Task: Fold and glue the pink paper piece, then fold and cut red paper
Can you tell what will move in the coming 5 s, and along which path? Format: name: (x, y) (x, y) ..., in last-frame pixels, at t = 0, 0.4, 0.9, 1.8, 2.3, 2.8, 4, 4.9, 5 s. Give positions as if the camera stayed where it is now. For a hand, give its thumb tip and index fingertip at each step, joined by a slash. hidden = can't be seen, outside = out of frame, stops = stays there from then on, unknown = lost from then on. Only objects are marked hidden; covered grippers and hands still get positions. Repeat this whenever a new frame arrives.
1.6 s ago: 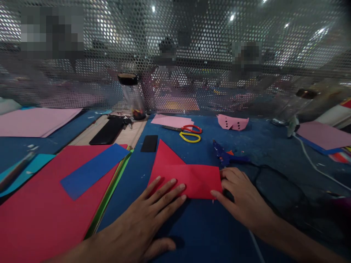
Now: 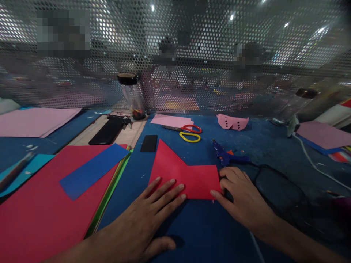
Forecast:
right hand: (214, 190)/(223, 197) (215, 189)/(224, 197) (216, 190)/(223, 197) (217, 189)/(223, 188) (205, 218)/(193, 202) (195, 220)/(188, 204) (221, 213)/(216, 205) (218, 217)/(209, 204) (211, 220)/(202, 205)

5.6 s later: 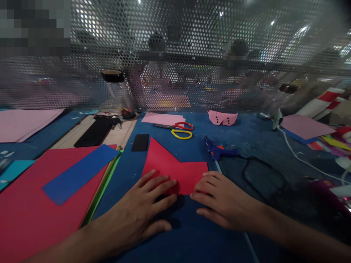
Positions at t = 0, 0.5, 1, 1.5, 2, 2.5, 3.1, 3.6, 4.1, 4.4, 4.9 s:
left hand: (170, 230)/(181, 198) (163, 226)/(177, 197) (156, 225)/(170, 196) (145, 225)/(160, 196) (138, 225)/(151, 195) (133, 225)/(145, 197) (127, 224)/(140, 197) (131, 231)/(145, 196) (143, 232)/(155, 195) (169, 232)/(179, 198) (174, 227)/(179, 199)

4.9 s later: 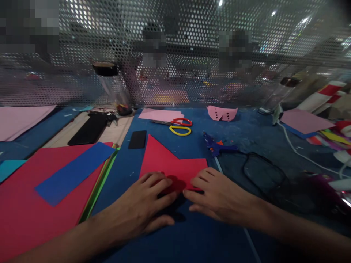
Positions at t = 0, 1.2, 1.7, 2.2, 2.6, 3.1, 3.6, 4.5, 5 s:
left hand: (174, 224)/(179, 196) (161, 217)/(173, 195) (149, 215)/(162, 192) (135, 216)/(150, 194) (130, 212)/(144, 194) (127, 209)/(140, 194) (126, 210)/(139, 195) (127, 215)/(141, 196) (127, 210)/(141, 190)
right hand: (191, 210)/(188, 197) (201, 208)/(196, 196) (209, 204)/(203, 194) (215, 202)/(209, 194) (217, 200)/(211, 194) (220, 199)/(214, 195) (218, 199)/(216, 196) (218, 199)/(215, 195) (200, 183)/(193, 169)

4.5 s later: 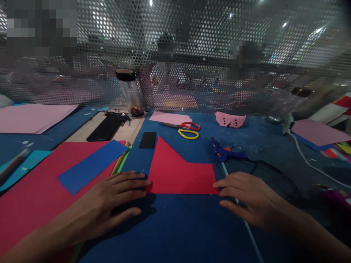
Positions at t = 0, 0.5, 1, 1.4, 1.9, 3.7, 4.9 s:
folded red paper sheet: (178, 172) (178, 172) (178, 177) (174, 175) (179, 174) (178, 213) (182, 206)
small black rectangular card: (148, 140) (148, 140) (148, 140) (148, 140) (140, 141) stops
left hand: (136, 210)/(150, 194) (136, 205)/(151, 187) (139, 185)/(150, 173) (163, 155)/(173, 148) (177, 154)/(177, 152) unknown
right hand: (225, 204)/(222, 200) (207, 186)/(200, 172) (199, 175)/(192, 164) (210, 175)/(202, 177) (225, 173)/(211, 173) (201, 168)/(198, 171) (201, 169)/(195, 170)

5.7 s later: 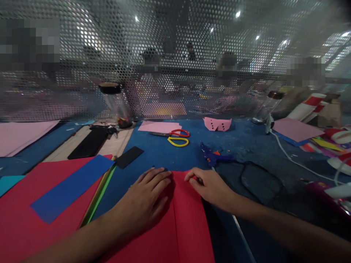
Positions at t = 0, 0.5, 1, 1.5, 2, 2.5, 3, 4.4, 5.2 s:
left hand: (163, 195)/(174, 182) (164, 198)/(175, 185) (165, 200)/(175, 184) (167, 200)/(175, 183) (165, 200)/(173, 183) (167, 200)/(174, 184) (164, 199)/(173, 184) (164, 206)/(176, 192) (165, 206)/(174, 193)
right hand: (193, 179)/(186, 181) (191, 176)/(186, 176) (191, 179)/(185, 179) (191, 182)/(184, 182) (190, 183)/(183, 183) (193, 186)/(183, 188) (193, 184)/(184, 184) (194, 187)/(187, 187) (193, 192)/(186, 191)

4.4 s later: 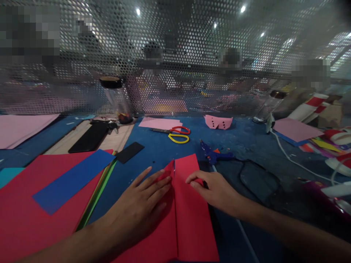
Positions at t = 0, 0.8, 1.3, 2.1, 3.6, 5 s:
folded red paper sheet: (173, 214) (173, 213) (173, 209) (173, 204) (174, 199) (174, 195)
left hand: (164, 200)/(175, 188) (164, 201)/(174, 188) (168, 205)/(176, 190) (169, 207)/(177, 193) (166, 211)/(175, 200) (165, 212)/(176, 201)
right hand: (194, 183)/(186, 183) (193, 188)/(185, 187) (192, 188)/(185, 186) (193, 187)/(185, 187) (191, 193)/(184, 191) (192, 193)/(186, 195)

